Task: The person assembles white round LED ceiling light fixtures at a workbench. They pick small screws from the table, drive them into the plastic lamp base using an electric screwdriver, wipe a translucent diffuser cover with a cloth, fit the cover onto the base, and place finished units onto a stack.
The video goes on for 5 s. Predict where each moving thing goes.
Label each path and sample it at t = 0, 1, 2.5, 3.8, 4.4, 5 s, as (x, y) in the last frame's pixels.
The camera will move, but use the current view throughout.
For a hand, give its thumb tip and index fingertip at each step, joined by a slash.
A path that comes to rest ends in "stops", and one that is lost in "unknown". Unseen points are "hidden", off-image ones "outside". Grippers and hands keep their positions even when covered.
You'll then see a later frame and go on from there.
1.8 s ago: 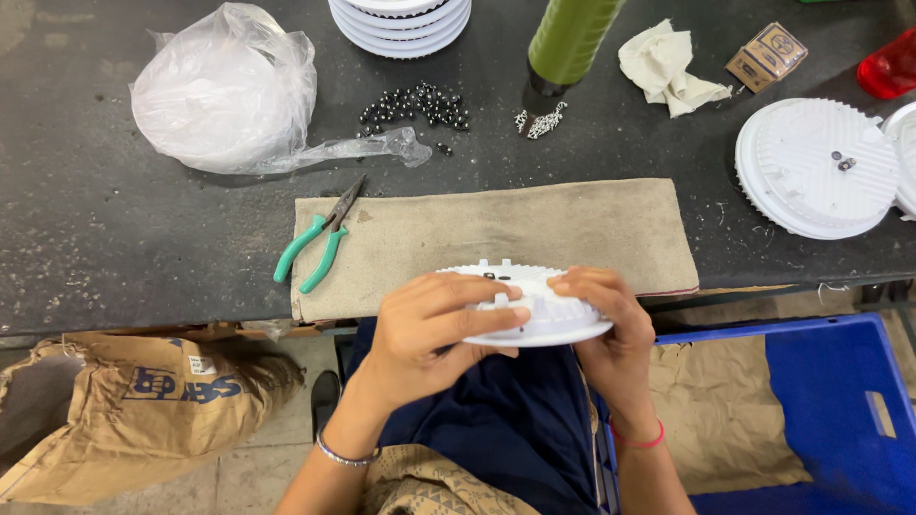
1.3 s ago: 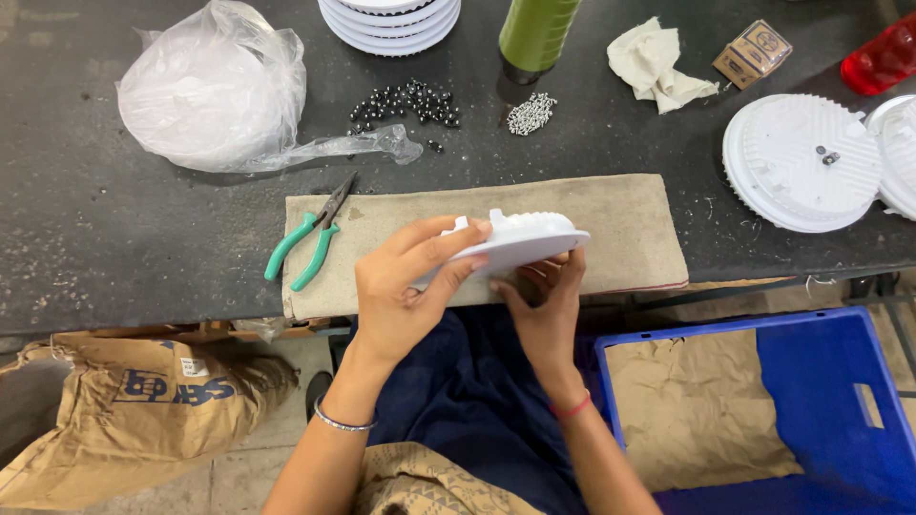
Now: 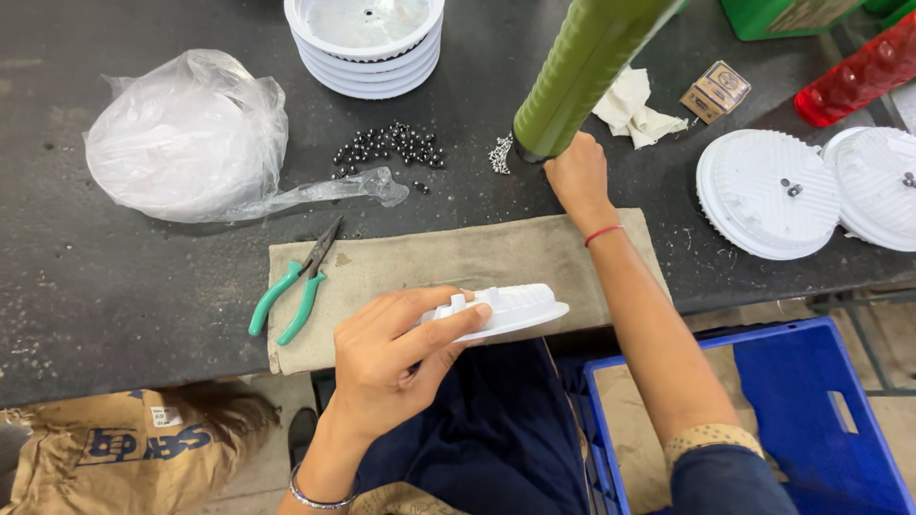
white round LED light fixture: (494, 313) (485, 346) (493, 343) (485, 322) stops
green electric screwdriver: (584, 72) (584, 72) (584, 72) (778, 307) (781, 296) (788, 282)
left hand: (463, 341)/(478, 312) (476, 371)/(471, 331) (479, 363)/(480, 331) (473, 340)/(484, 315) (469, 343)/(488, 316) (473, 340)/(466, 287)
right hand: (556, 154)/(554, 143) (533, 367)/(515, 361) (522, 348)/(505, 337) (791, 271)/(721, 313) (761, 275)/(713, 311) (707, 281)/(692, 323)

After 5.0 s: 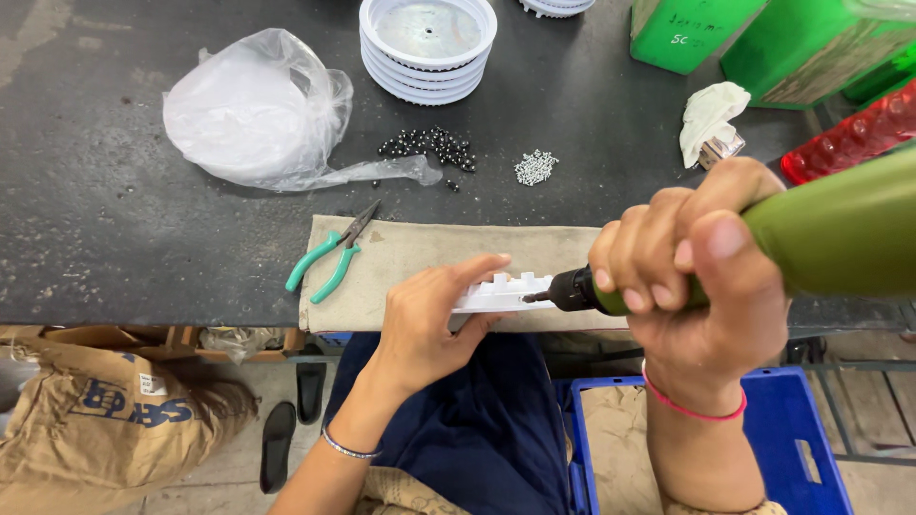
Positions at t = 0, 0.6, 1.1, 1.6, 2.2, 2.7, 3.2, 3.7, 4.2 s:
white round LED light fixture: (508, 293) (511, 304) (468, 282) (497, 263) (495, 294) (506, 309) (498, 325) (494, 327) (514, 314)
green electric screwdriver: (773, 240) (789, 174) (517, 72) stops
left hand: (495, 313)/(501, 257) (492, 325)/(500, 263) (441, 294)/(426, 259) (452, 279)/(405, 229) (474, 307)/(470, 282) (483, 326)/(483, 298) (474, 348)/(488, 332) (479, 354)/(492, 334) (492, 340)/(504, 313)
right hand: (718, 225)/(701, 269) (679, 188)/(682, 239) (659, 228)/(644, 173) (530, 288)/(552, 252) (507, 317)/(526, 263) (536, 312)/(540, 286) (534, 337)/(536, 310) (533, 355)/(537, 315) (566, 176)/(568, 164)

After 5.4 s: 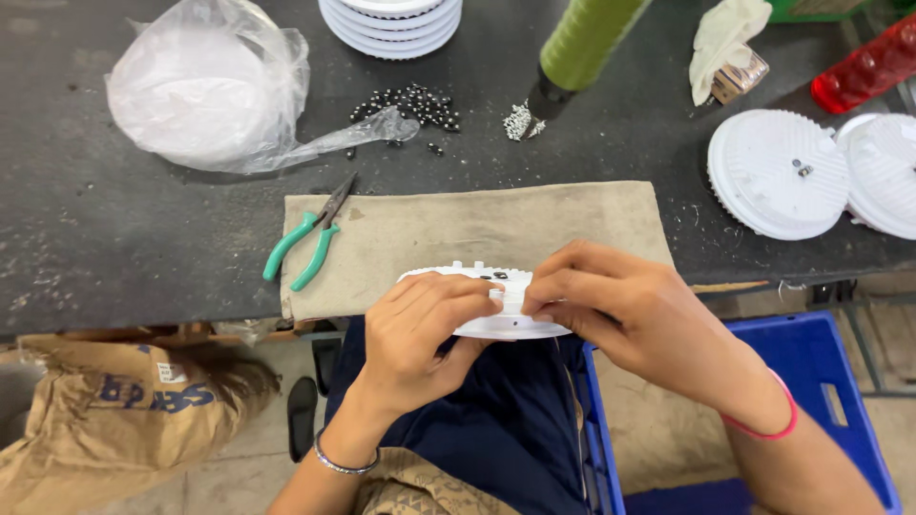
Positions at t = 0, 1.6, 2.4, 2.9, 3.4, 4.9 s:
white round LED light fixture: (494, 303) (481, 310) (504, 299) (495, 283) (505, 287) (494, 316)
green electric screwdriver: (587, 46) (587, 46) (587, 46) (735, 134) (746, 238) (779, 35)
left hand: (488, 328)/(490, 304) (483, 334)/(497, 313) (478, 312)/(485, 293) (483, 299)/(480, 275) (485, 302)/(489, 278) (466, 321)/(477, 281)
right hand: (557, 319)/(537, 302) (536, 320)/(525, 310) (545, 14)/outside (791, 57)/(734, 131) (877, 202)/(735, 235) (647, 27)/(659, 68)

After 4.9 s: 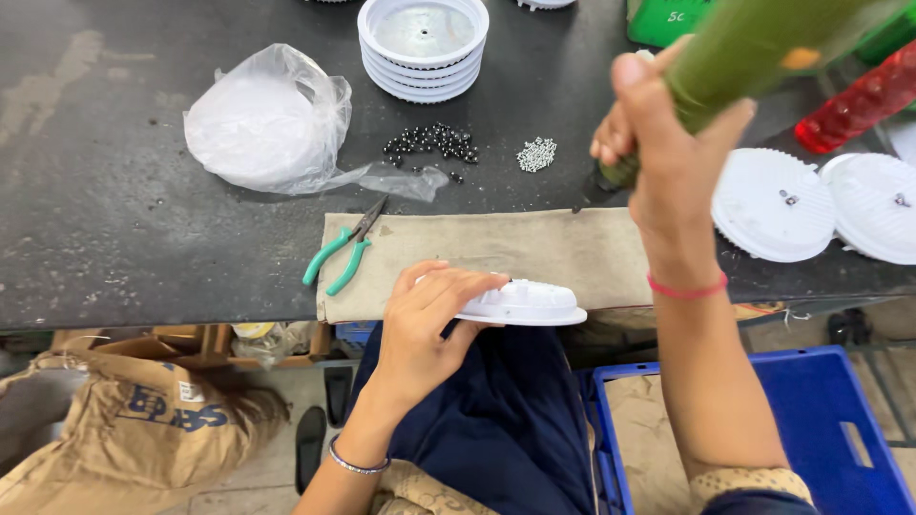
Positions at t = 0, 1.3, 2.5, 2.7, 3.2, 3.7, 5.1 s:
white round LED light fixture: (512, 302) (596, 316) (634, 202) stops
green electric screwdriver: (730, 69) (465, 51) (465, 51) hidden hidden hidden hidden
white round ribbed lamp housing: (873, 206) (873, 206) (873, 206) (873, 206) (873, 206) (873, 206) (898, 214)
left hand: (485, 319)/(497, 277) (554, 309)/(577, 299) (670, 260)/(677, 230) (757, 340)/(771, 334) (779, 338)/(792, 331) (789, 340)/(793, 334) (783, 331)/(787, 327)
right hand: (633, 66)/(645, 98) (657, 292)/(600, 286) (707, 282)/(693, 272) (822, 280)/(808, 273) outside outside outside/(911, 273)

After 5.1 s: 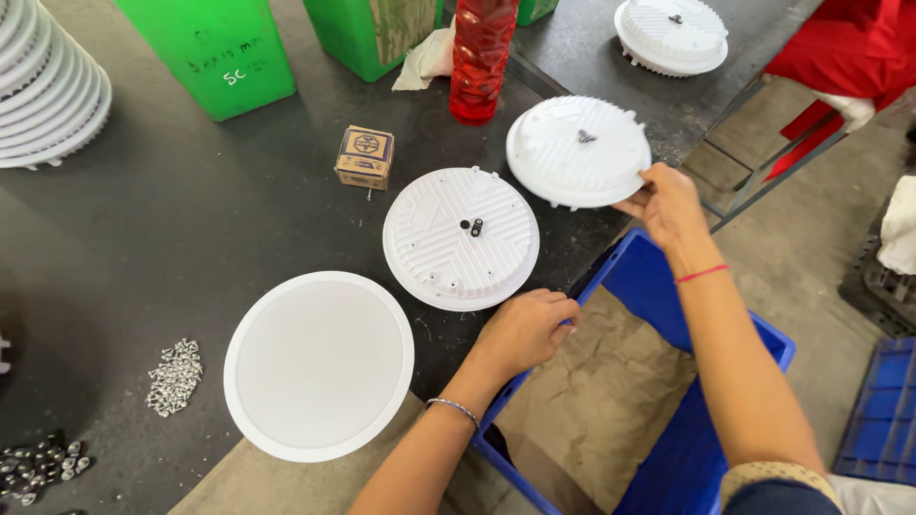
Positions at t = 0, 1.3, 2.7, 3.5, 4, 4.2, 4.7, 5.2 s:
white round LED light fixture: (319, 366) (319, 366) (319, 366) (319, 366) (319, 366) (319, 366) (319, 366) (372, 319)
white round ribbed lamp housing: (461, 237) (461, 237) (573, 123) (609, 58) (627, 33) (627, 33) (619, 45) (619, 45)
white round ribbed lamp housing: (578, 150) (656, 26) (684, 11) stops
left hand: (570, 331)/(570, 324) (575, 336)/(577, 332) (582, 334)/(572, 332) (581, 335)/(573, 336) (586, 337)/(573, 340) (587, 337)/(571, 342) (587, 361)/(585, 346) outside
right hand: (646, 171)/(631, 165) (676, 23)/(675, 4) (646, 144)/(630, 134) (660, 55)/(642, 47) (672, 20)/(654, 13) (656, 30)/(643, 29) (482, 191)/(477, 196) (446, 262)/(449, 263)

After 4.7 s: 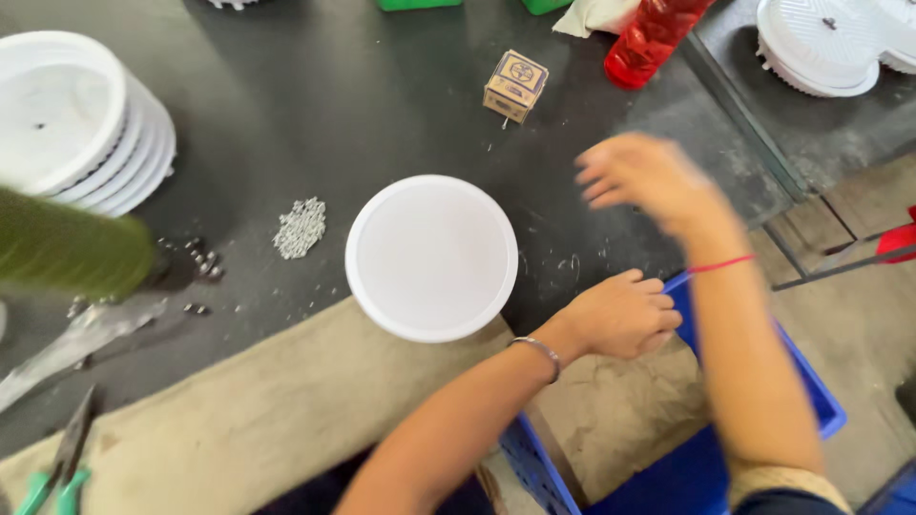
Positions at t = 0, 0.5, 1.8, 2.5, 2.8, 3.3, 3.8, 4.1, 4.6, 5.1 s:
white round LED light fixture: (431, 257) (477, 238) (715, 155) (715, 155) (715, 155) (715, 155) (715, 155) (715, 155) hidden hidden
left hand: (659, 348)/(661, 334) outside unknown
right hand: (613, 155)/(602, 159) (550, 213)/(550, 215) (434, 284)/(431, 268) (413, 308)/(420, 295) (407, 311)/(419, 300) (407, 309)/(418, 302) (413, 298)/(420, 295) (418, 298)/(423, 290) (436, 280)/(443, 277) (437, 284)/(446, 285)

